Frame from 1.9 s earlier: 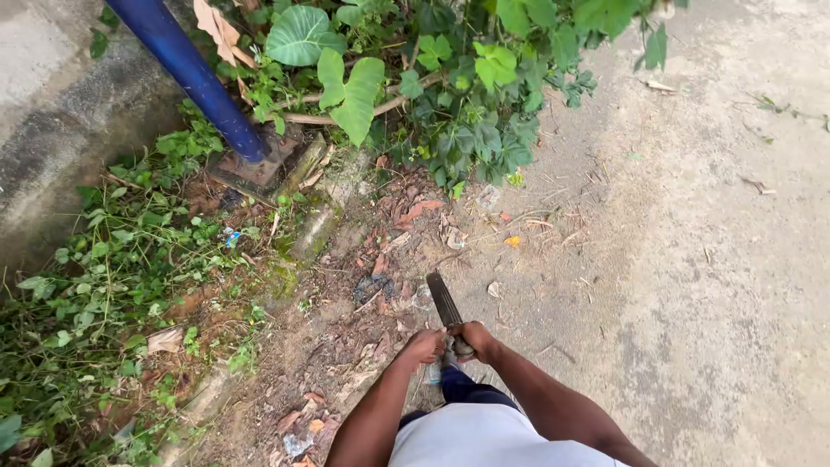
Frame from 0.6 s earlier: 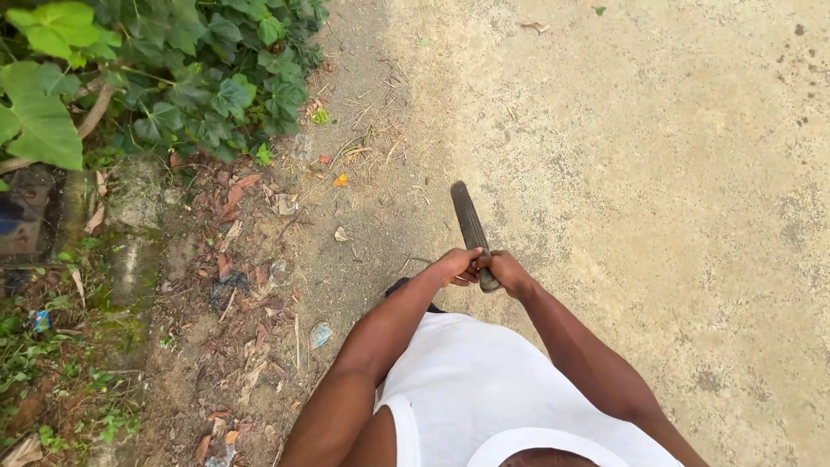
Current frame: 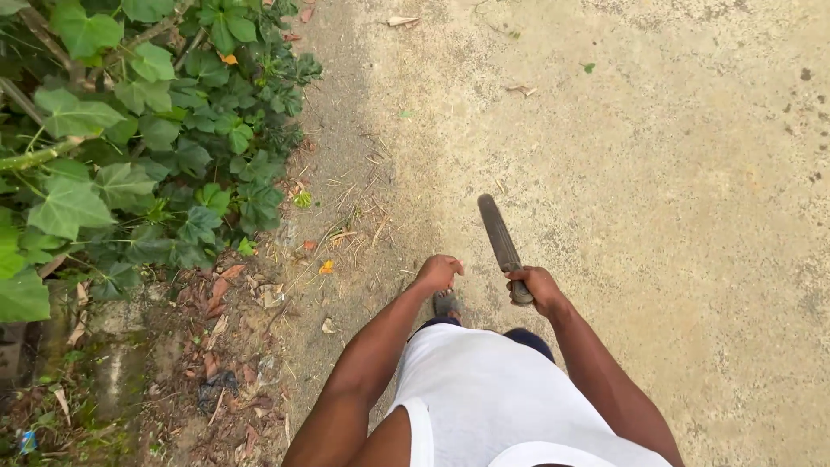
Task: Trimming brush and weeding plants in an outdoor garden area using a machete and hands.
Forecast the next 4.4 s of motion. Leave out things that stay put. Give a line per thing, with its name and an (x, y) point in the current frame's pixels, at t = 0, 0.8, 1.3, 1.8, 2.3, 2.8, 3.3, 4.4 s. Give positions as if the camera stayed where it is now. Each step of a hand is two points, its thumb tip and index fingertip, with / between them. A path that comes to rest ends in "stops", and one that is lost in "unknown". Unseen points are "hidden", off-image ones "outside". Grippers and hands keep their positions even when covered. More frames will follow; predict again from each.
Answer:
dark machete: (502, 245) (517, 29) outside outside outside outside outside outside
left hand: (458, 265)/(462, 275) (498, 59)/(487, 73) outside outside outside outside outside outside
right hand: (509, 273)/(510, 276) (527, 41)/(528, 51) outside outside outside outside outside outside

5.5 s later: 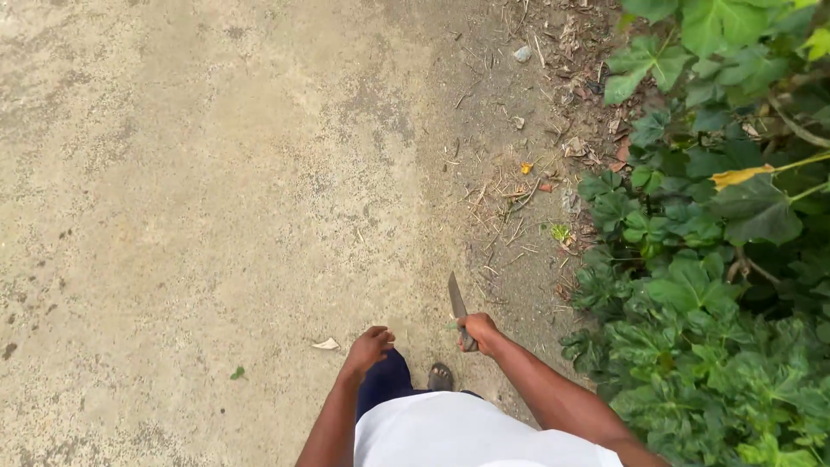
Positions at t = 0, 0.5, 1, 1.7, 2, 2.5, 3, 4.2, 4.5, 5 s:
dark machete: (460, 311) (342, 180) (370, 3) outside outside outside outside outside outside outside
left hand: (386, 331)/(384, 329) (356, 179)/(358, 183) (369, 15)/(369, 23) outside outside outside outside outside outside outside
right hand: (460, 317)/(461, 329) (365, 157)/(362, 164) (398, 18)/(397, 33) outside outside outside outside outside outside outside

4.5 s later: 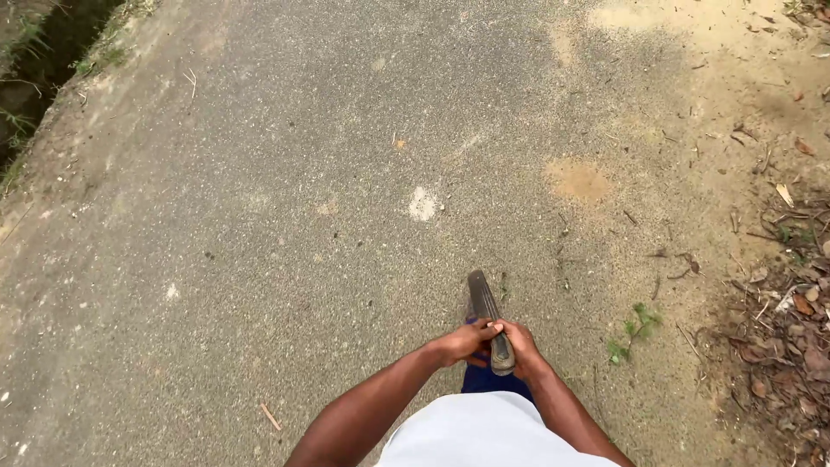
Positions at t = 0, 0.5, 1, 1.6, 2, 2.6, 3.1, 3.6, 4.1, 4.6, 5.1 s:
dark machete: (489, 318) (473, 120) outside outside outside outside outside outside outside outside outside
left hand: (495, 326)/(499, 326) (469, 115)/(472, 126) outside outside outside outside outside outside outside outside outside
right hand: (499, 323)/(489, 327) (473, 120)/(474, 131) outside outside outside outside outside outside outside outside outside

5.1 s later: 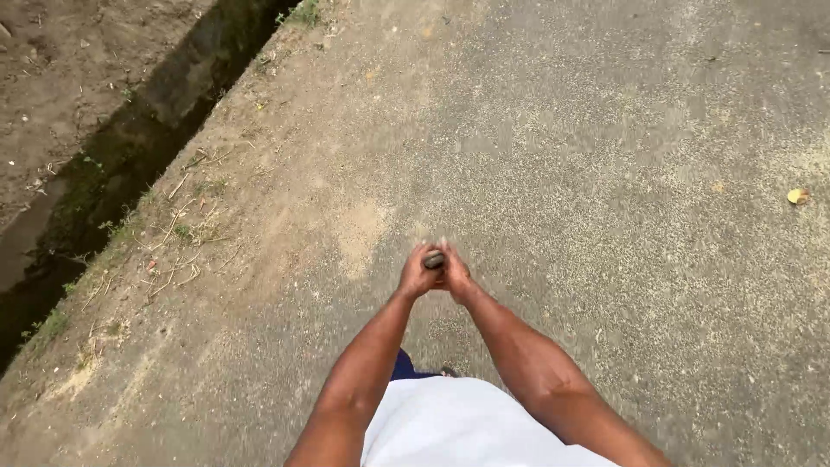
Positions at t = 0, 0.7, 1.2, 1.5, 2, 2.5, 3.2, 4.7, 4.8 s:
dark machete: (433, 262) (431, 76) outside outside outside outside outside outside outside
left hand: (441, 273)/(441, 256) (427, 86)/(439, 72) outside outside outside outside outside outside outside
right hand: (445, 238)/(435, 247) (439, 56)/(431, 72) outside outside outside outside outside outside outside

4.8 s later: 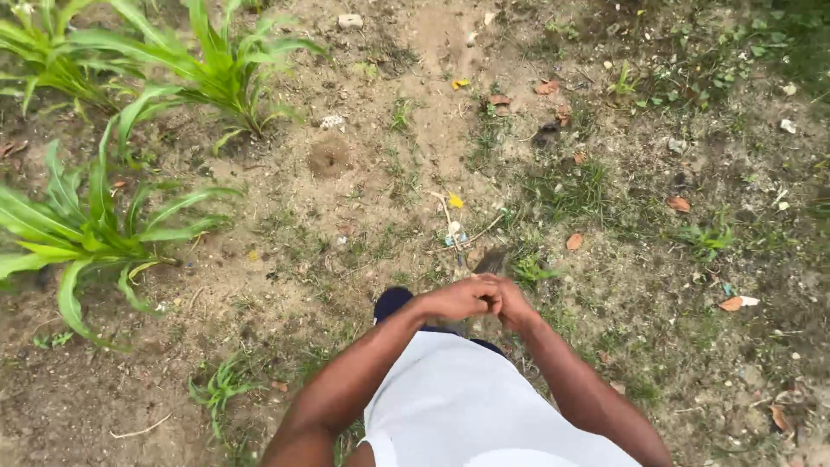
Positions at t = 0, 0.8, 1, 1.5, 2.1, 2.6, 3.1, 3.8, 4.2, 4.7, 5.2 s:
dark machete: (488, 271) (484, 37) outside outside outside outside outside outside outside outside outside
left hand: (482, 310)/(485, 315) (489, 33)/(495, 30) outside outside outside outside outside outside outside outside outside
right hand: (477, 283)/(470, 281) (482, 57)/(476, 57) (485, 3)/(479, 4) outside outside outside outside outside outside outside outside

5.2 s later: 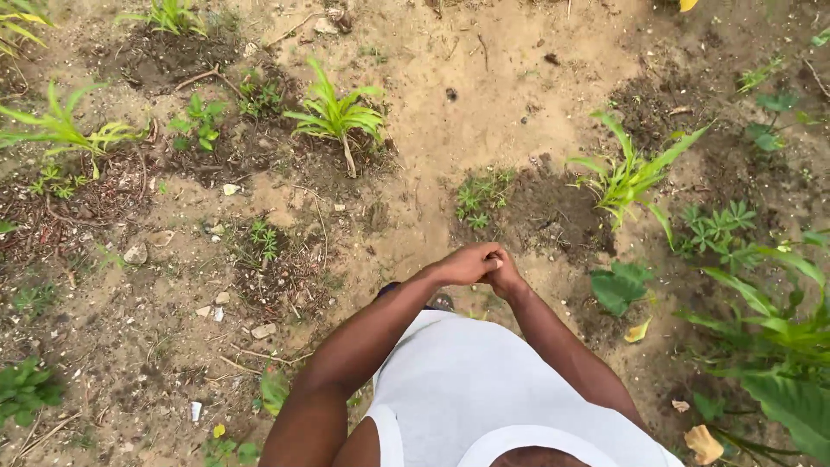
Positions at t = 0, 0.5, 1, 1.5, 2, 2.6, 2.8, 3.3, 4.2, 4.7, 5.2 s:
dark machete: (493, 262) (503, 121) outside outside outside outside outside outside outside outside outside
left hand: (502, 268)/(501, 267) (502, 105)/(511, 107) outside outside outside outside outside outside outside outside outside
right hand: (483, 247)/(478, 250) (494, 122)/(488, 126) outside outside outside outside outside outside outside outside outside

